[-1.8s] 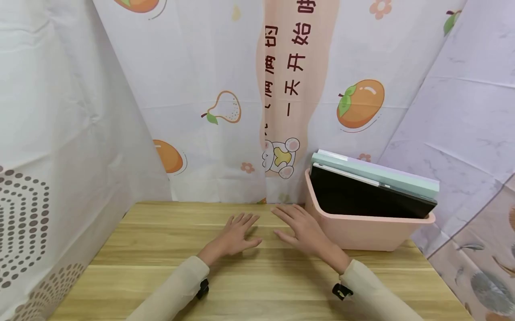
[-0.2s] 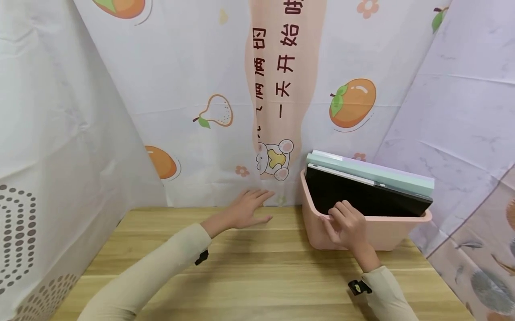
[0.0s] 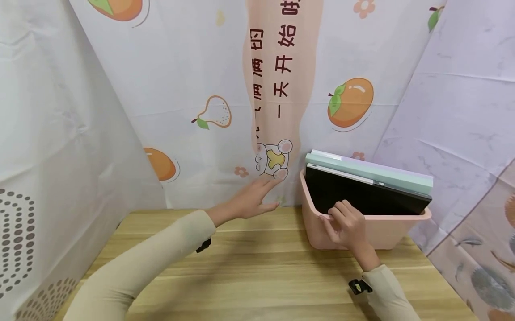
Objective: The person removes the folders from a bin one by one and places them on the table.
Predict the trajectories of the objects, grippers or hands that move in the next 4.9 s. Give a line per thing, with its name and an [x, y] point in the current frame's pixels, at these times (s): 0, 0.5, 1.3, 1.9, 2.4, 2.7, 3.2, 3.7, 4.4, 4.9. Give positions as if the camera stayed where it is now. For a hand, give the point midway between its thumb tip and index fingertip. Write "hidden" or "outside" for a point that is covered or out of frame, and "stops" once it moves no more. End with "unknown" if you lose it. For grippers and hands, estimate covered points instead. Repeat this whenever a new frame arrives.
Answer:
left hand: [280, 192] [299, 165] [310, 165] [311, 167] [312, 169] [314, 170] [314, 171] stops

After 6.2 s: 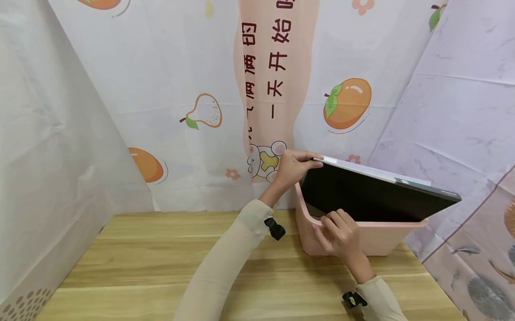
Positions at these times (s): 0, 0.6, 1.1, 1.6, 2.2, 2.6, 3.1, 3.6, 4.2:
black folder: [371, 194] [382, 187] [380, 166] [366, 159] [348, 158] [327, 156] [297, 158] [272, 162] [247, 167]
left hand: [323, 161] [325, 145] [309, 126] [291, 120] [275, 118] [254, 118] [227, 122] [203, 129] [173, 141]

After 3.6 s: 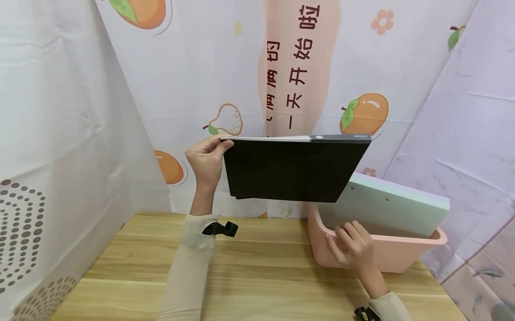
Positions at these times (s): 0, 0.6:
black folder: [291, 169] [266, 173]
left hand: [229, 136] [201, 145]

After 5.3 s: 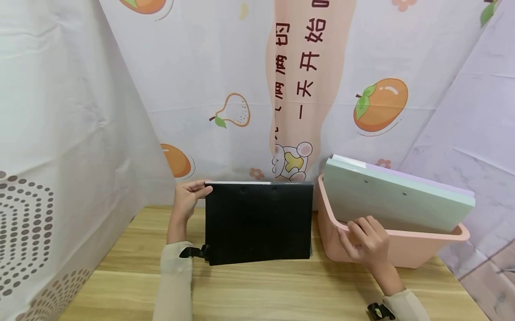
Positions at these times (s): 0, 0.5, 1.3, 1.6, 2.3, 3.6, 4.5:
black folder: [259, 223] [259, 223] [262, 228] [266, 230] [267, 233] [273, 236] [273, 237]
left hand: [209, 186] [210, 186] [217, 190] [221, 192] [224, 197] [229, 200] [228, 203]

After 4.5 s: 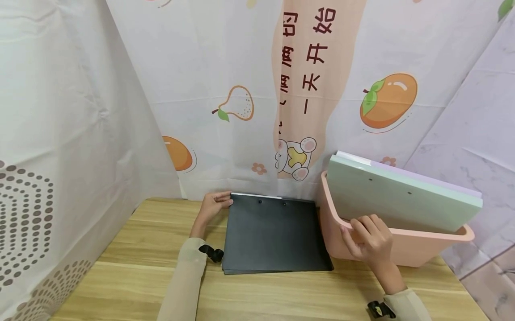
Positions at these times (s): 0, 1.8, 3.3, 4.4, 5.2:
black folder: [275, 234] [276, 236] [284, 241] stops
left hand: [229, 198] [230, 203] [229, 203] [242, 181] [306, 163]

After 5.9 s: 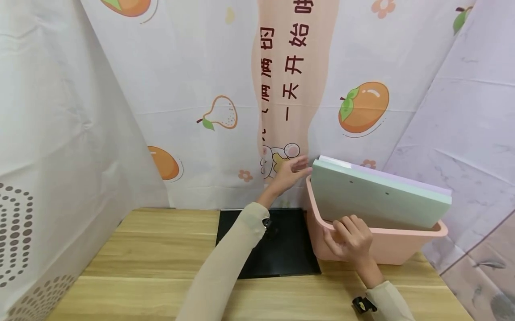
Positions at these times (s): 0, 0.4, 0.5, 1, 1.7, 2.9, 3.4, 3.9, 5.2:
left hand: [310, 163] [316, 163] [317, 163] [318, 165] [320, 170] [318, 177] [320, 175] [321, 173] [323, 167]

